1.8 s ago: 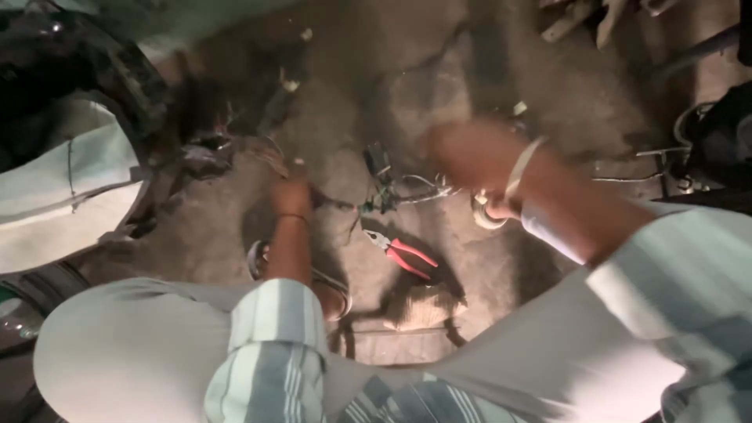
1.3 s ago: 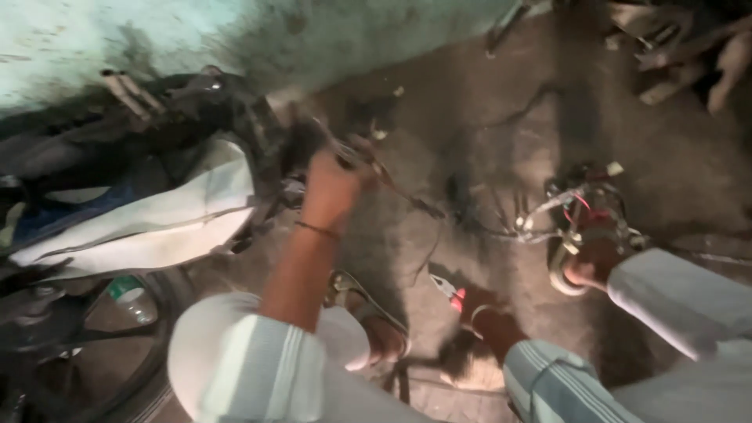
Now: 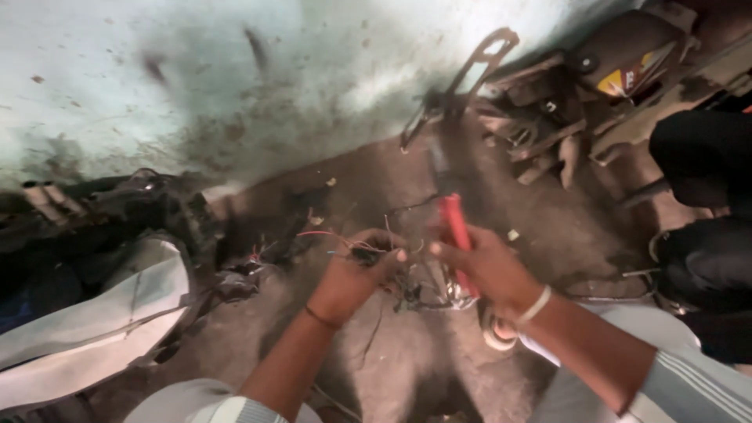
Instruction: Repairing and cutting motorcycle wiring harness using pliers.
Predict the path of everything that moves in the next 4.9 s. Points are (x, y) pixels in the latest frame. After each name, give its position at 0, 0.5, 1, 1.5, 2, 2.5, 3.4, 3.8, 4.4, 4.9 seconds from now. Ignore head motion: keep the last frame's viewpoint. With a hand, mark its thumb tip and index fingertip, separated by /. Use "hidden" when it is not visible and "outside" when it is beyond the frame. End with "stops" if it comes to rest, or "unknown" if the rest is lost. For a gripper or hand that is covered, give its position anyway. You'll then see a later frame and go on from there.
red-handled pliers: (451, 214) (495, 173) (420, 238) (532, 179) (429, 218) (464, 196) (476, 203) (467, 208) (460, 206) (443, 211)
motorcycle wiring harness: (411, 288) (435, 283) (423, 276) (423, 270) (421, 277) (415, 262) (435, 256) (434, 263) (434, 273) (423, 283)
left hand: (404, 258)/(403, 248) (405, 276)/(390, 211) (414, 291)/(389, 198) (356, 226)/(322, 187) (348, 206)/(370, 187) (334, 196)/(329, 225) (413, 238)/(408, 216) (424, 231)/(429, 227) (437, 248)/(434, 229) (421, 254)/(421, 235)
right hand: (433, 248)/(428, 227) (462, 206)/(468, 211) (412, 276)/(406, 265) (506, 172)/(508, 184) (424, 258)/(419, 234) (434, 222)/(430, 217) (458, 199)/(456, 203) (454, 203)/(448, 207) (444, 214)/(441, 222) (427, 240)/(425, 237)

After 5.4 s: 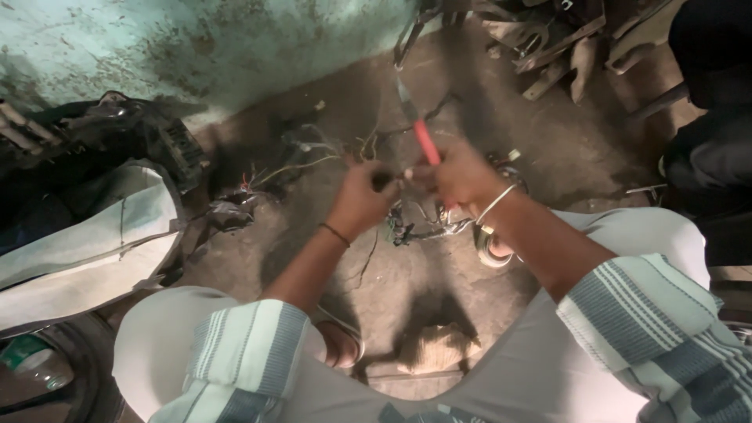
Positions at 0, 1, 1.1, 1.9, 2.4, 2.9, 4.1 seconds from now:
red-handled pliers: (422, 133) (432, 136) (437, 135) (431, 112) (422, 115) (417, 170) (409, 183)
motorcycle wiring harness: (401, 217) (403, 218) (402, 217) (435, 188) (418, 217) (388, 219) (401, 210)
left hand: (399, 184)/(394, 179) (402, 186)/(400, 174) (407, 185)/(406, 178) (436, 192)/(444, 148) (406, 177)/(410, 165) (351, 154)/(356, 152) (391, 184)/(372, 182)
right hand: (409, 173)/(416, 173) (414, 162)/(416, 166) (420, 159)/(420, 160) (426, 146)/(414, 149) (413, 159)/(412, 159) (439, 220)/(422, 168) (421, 238)/(416, 228)

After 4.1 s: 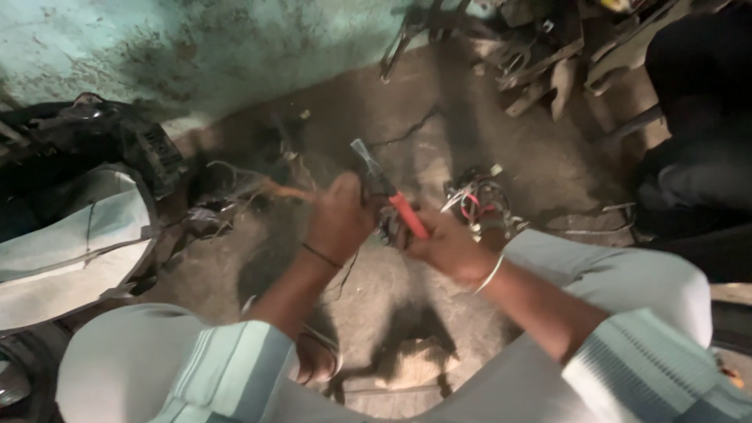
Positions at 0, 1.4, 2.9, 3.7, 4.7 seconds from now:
red-handled pliers: (395, 197) (423, 190) (433, 187) (426, 197) (434, 210)
left hand: (377, 197)/(358, 196) (365, 176)/(376, 171) (385, 177)/(372, 127) (387, 177)/(354, 121) (394, 192)/(399, 199)
right hand: (406, 251)/(401, 241) (443, 237)/(423, 192) (430, 224)/(418, 212) (433, 244)/(432, 230) (435, 245)/(433, 253)

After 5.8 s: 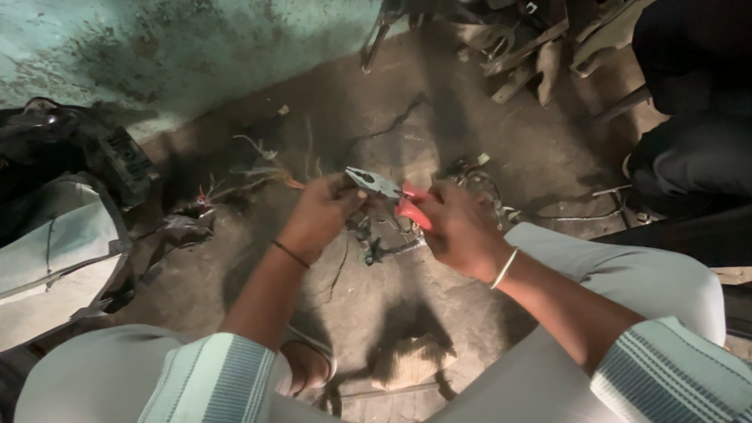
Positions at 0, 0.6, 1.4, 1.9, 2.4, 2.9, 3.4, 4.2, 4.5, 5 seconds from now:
red-handled pliers: (402, 197) (405, 199) (434, 185) (491, 158) (432, 205) (415, 201) (408, 193) (400, 209) (399, 208) (407, 210)
motorcycle wiring harness: (370, 237) (380, 238) (384, 208) (401, 225) (386, 227) (377, 224) (372, 230) (358, 256) (346, 272) (348, 283)
left hand: (365, 194)/(373, 188) (371, 198)/(368, 202) (396, 201)/(380, 200) (388, 191)/(386, 195) (373, 197)/(370, 151) (337, 178)/(335, 135) (357, 179)/(359, 161) (236, 145)/(239, 132) (189, 212)/(187, 209) (262, 262)/(266, 281)
right hand: (429, 231)/(407, 203) (431, 233)/(409, 195) (424, 259)/(418, 241) (476, 198)/(464, 151) (421, 240)/(424, 211) (411, 249)/(407, 211) (409, 244)/(408, 199) (433, 245)/(395, 213) (423, 247)/(398, 210) (427, 252)/(402, 209)

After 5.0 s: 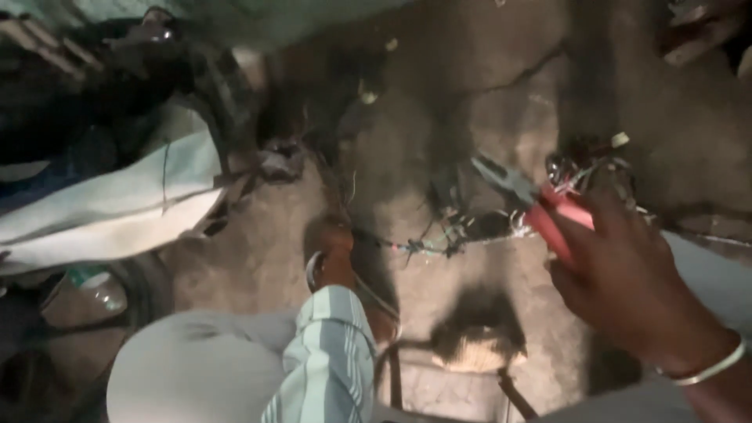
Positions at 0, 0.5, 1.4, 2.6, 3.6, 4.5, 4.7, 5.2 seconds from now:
red-handled pliers: (541, 206) (541, 213) (557, 198) (550, 199) (586, 170) (539, 186) (536, 193) (533, 190)
motorcycle wiring harness: (423, 244) (435, 238) (480, 214) (507, 223) (491, 216) (476, 216) stops
left hand: (339, 203)/(340, 222) (350, 208)/(341, 214) (477, 165)/(480, 153) (537, 200)/(505, 185) (498, 168)/(516, 158) (492, 169)/(499, 165) stops
right hand: (552, 266)/(534, 203) (553, 272)/(540, 207) (568, 266)/(573, 200) (543, 268)/(534, 243) (588, 244)/(602, 173) (572, 241)/(565, 188) (573, 233)/(560, 190) (564, 234)/(554, 208)

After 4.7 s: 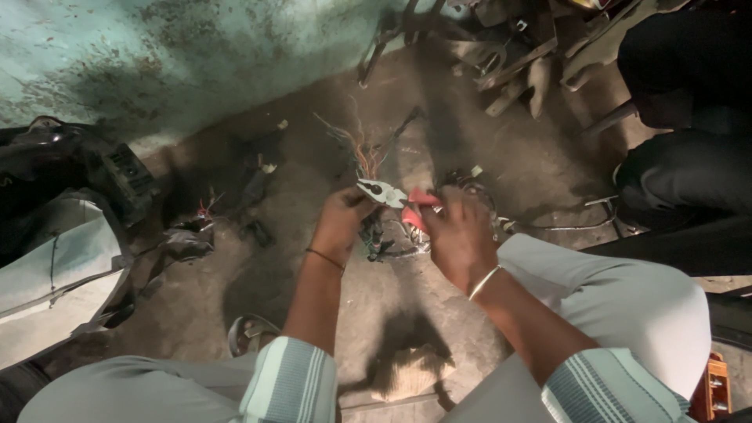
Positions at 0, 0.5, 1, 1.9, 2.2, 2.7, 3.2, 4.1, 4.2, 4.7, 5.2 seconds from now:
red-handled pliers: (407, 203) (405, 202) (410, 203) (416, 205) (462, 187) (415, 200) (392, 218) (409, 203) (409, 205) (419, 214) (449, 189)
motorcycle wiring harness: (376, 237) (374, 235) (393, 227) (386, 230) (376, 237) (386, 232) (384, 240) (384, 242) (383, 243) (397, 234) (388, 238)
left hand: (378, 198)/(384, 193) (375, 198)/(381, 192) (389, 198)/(379, 184) (379, 202)/(385, 186) (351, 189)/(361, 191) (372, 191)/(379, 191) (362, 194)/(368, 187) (378, 196)/(384, 198) (378, 199)/(384, 199) (408, 216)/(384, 197) (385, 193)/(369, 194)
right hand: (440, 226)/(420, 196) (435, 229)/(423, 212) (421, 232)/(415, 200) (422, 252)/(419, 245) (466, 207)/(444, 190) (422, 244)/(421, 188) (412, 261)/(397, 209) (443, 236)/(419, 204) (441, 236)/(418, 210) (436, 256)/(421, 247) (428, 231)/(420, 201)

